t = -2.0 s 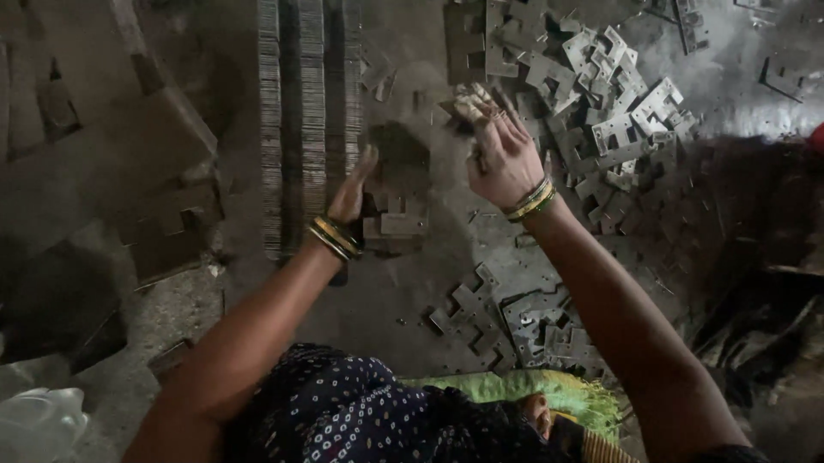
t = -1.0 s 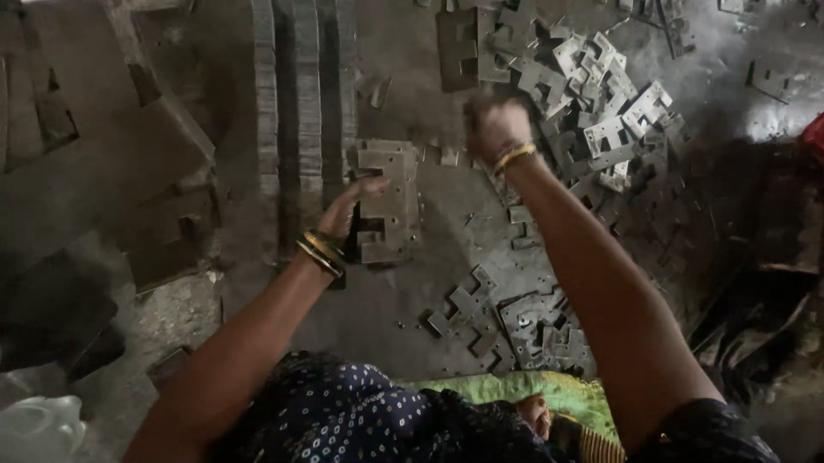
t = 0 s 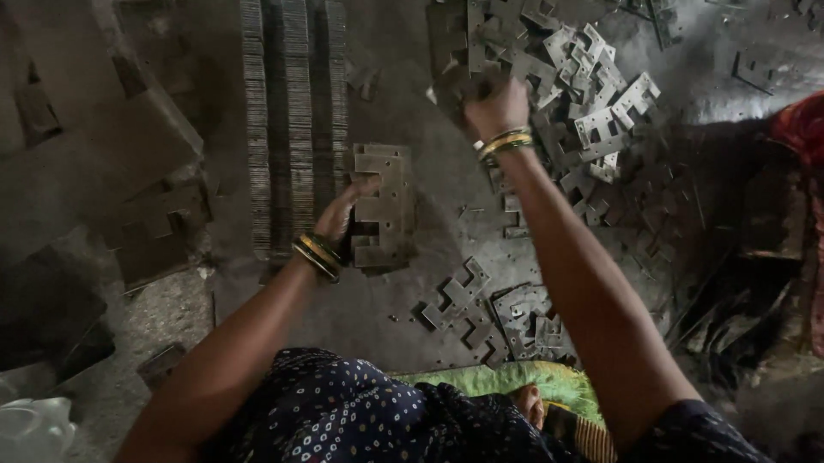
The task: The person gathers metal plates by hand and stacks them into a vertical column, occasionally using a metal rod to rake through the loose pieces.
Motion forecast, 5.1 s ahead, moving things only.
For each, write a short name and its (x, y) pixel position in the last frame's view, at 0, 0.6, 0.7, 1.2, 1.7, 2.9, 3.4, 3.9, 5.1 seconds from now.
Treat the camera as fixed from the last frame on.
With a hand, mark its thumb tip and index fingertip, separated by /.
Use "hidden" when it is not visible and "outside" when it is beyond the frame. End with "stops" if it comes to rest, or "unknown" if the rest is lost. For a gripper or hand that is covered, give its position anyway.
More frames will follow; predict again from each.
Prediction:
bunch of E-shaped metal plates: (382, 207) (405, 204) (407, 203) (405, 201) (395, 199) (310, 165) (366, 188) (421, 210) (431, 208)
left hand: (366, 179)/(384, 176) (396, 183)/(411, 181) (398, 178)/(412, 177) (396, 180)/(414, 184) (374, 166)/(389, 166) (254, 140)/(317, 137) (335, 161)/(383, 167) (426, 200)/(437, 197) (402, 172)/(409, 149)
right hand: (470, 83)/(473, 80) (513, 195)/(518, 184) (503, 199)/(515, 186) (508, 195)/(506, 182) (462, 153)/(473, 120) (410, 123)/(418, 126) (496, 244)/(486, 236) (455, 211)/(465, 129) (426, 223)/(468, 174)

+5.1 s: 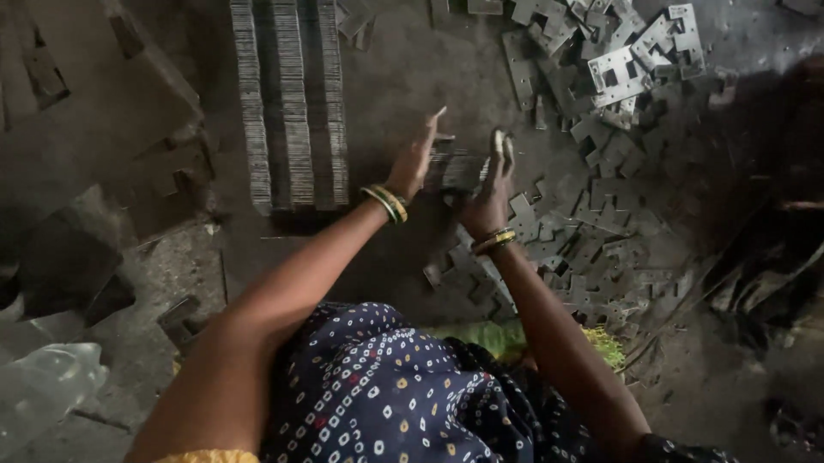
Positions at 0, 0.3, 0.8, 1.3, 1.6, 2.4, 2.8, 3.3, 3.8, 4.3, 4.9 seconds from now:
bunch of E-shaped metal plates: (456, 171) (450, 171) (382, 192) (301, 194) (359, 111) (310, 168) (305, 142) (328, 155) (354, 187) (371, 185) (317, 189)
left hand: (427, 131)/(437, 107) (431, 111)/(425, 100) (197, 177)/(204, 158) (232, 201)/(238, 189) (237, 199)/(238, 184) (256, 197)/(255, 188) (263, 198)/(256, 195) (257, 179)/(253, 176) (233, 179)/(227, 162) (244, 182)/(224, 154) (251, 181)/(228, 158)
right hand: (450, 187)/(498, 135) (453, 195)/(461, 150) (374, 215)/(390, 169) (305, 203)/(291, 169) (356, 107)/(353, 104) (303, 188)/(318, 181) (316, 173)/(312, 142) (324, 166)/(319, 145) (357, 182)/(360, 175) (356, 181)/(357, 165) (315, 205)/(318, 186)

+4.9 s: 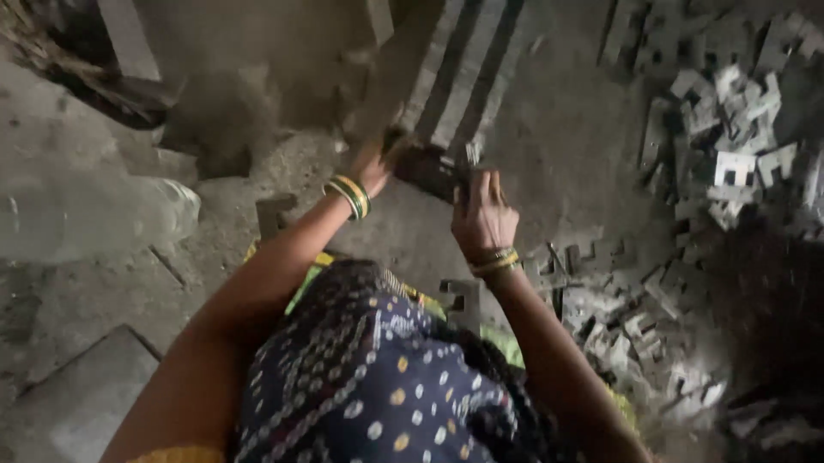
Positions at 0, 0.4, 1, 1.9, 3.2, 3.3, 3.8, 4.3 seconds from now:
bunch of E-shaped metal plates: (470, 174) (471, 180) (485, 156) (463, 134) (535, 201) (536, 196) (514, 137) (465, 150)
left hand: (409, 140)/(397, 111) (399, 159)/(408, 139) (400, 169)/(406, 137) (397, 147)/(389, 143) (408, 147)/(397, 114) (408, 147)/(399, 114) (396, 157)/(421, 116) (397, 143)/(426, 105)
right hand: (458, 186)/(473, 171) (463, 188)/(480, 168) (471, 192)/(515, 158) (448, 163)/(493, 129) (523, 192)/(533, 186) (522, 178)/(536, 170) (497, 160)/(510, 146) (478, 157)/(514, 132)

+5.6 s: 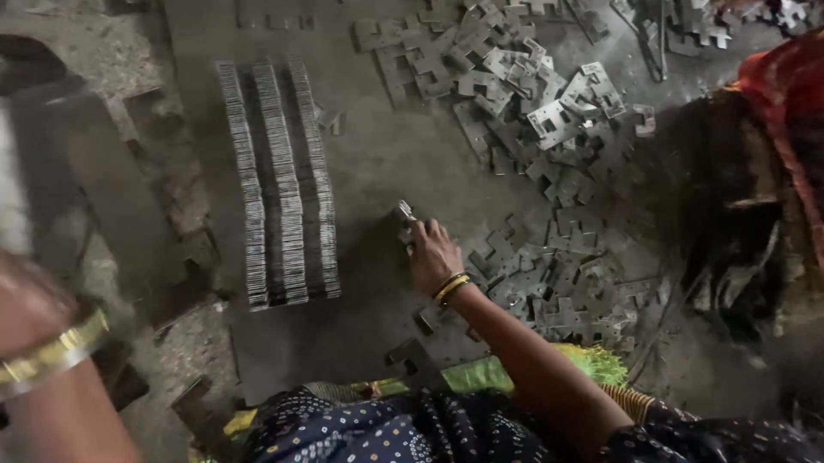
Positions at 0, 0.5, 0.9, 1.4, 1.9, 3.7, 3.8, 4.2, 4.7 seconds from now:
bunch of E-shaped metal plates: (407, 225) (415, 230) (259, 190) (259, 84) stops
wide sheet-metal strip with bent ends: hidden (265, 181) (246, 200) (280, 197) (273, 202) stops
hairpin-shaped metal rod: hidden hidden hidden hidden (679, 275) (618, 53) (600, 80) (652, 47) (616, 192)
left hand: (70, 238)/(57, 231) (273, 313)/(297, 291) (247, 354)/(263, 331) (275, 338)/(298, 309) (317, 316)/(330, 271) unknown
right hand: (411, 251)/(413, 224) (406, 236)/(412, 208) (267, 209)/(237, 171) (348, 102)/(327, 41) (632, 300)/(666, 296) (598, 115)/(611, 96) (609, 148)/(617, 128) (632, 107)/(647, 97) (628, 260)/(638, 218)

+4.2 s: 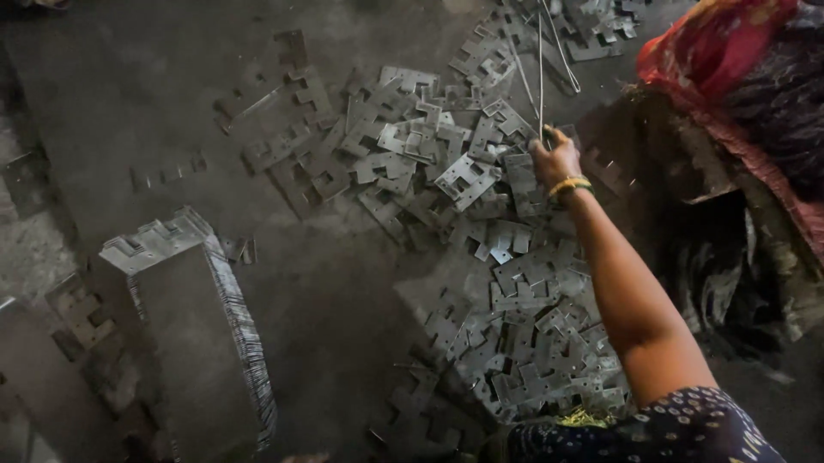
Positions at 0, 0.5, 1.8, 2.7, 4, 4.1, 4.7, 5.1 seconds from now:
hairpin-shaped metal rod: (533, 84) (529, 245) (411, 202) (506, 232) (588, 221) (616, 176) (521, 264) (689, 248)
left hand: outside/(343, 426) outside/(336, 443) outside outside outside outside/(388, 454) (437, 459)/(457, 409) outside/(451, 418)
right hand: (534, 143)/(547, 127) (551, 320)/(551, 272) (431, 245)/(411, 216) (588, 286)/(569, 263) (600, 297)/(606, 263) (621, 256)/(636, 230) (576, 386)/(580, 339) (674, 333)/(695, 309)

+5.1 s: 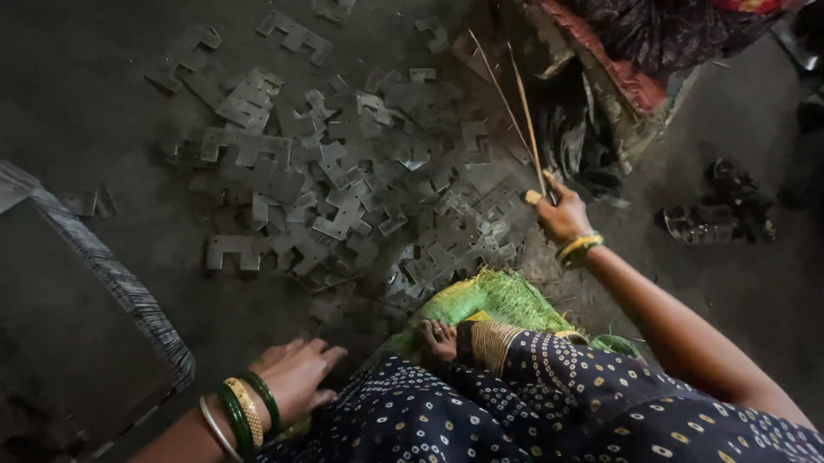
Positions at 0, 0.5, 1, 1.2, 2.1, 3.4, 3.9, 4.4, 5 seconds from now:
hairpin-shaped metal rod: (521, 122) (450, 222) stops
small bunch of E-shaped metal plates: hidden hidden hidden hidden (385, 167) (355, 241) (348, 250) (354, 240) (345, 224)
left hand: (331, 399)/(340, 349) (346, 375)/(362, 336) (363, 326)/(369, 289) (372, 299)/(376, 263) (364, 139)/(383, 152) (340, 231)/(348, 217) (333, 236)/(342, 222) (331, 227)/(338, 212) (323, 223)/(346, 215)
right hand: (518, 202)/(531, 176) (497, 224)/(503, 198) (555, 145)/(564, 121) (569, 133)/(583, 113) (459, 107)/(451, 80) (519, 156)/(515, 142) (452, 158)/(436, 136) (410, 181)/(403, 175) (414, 152)/(387, 141)

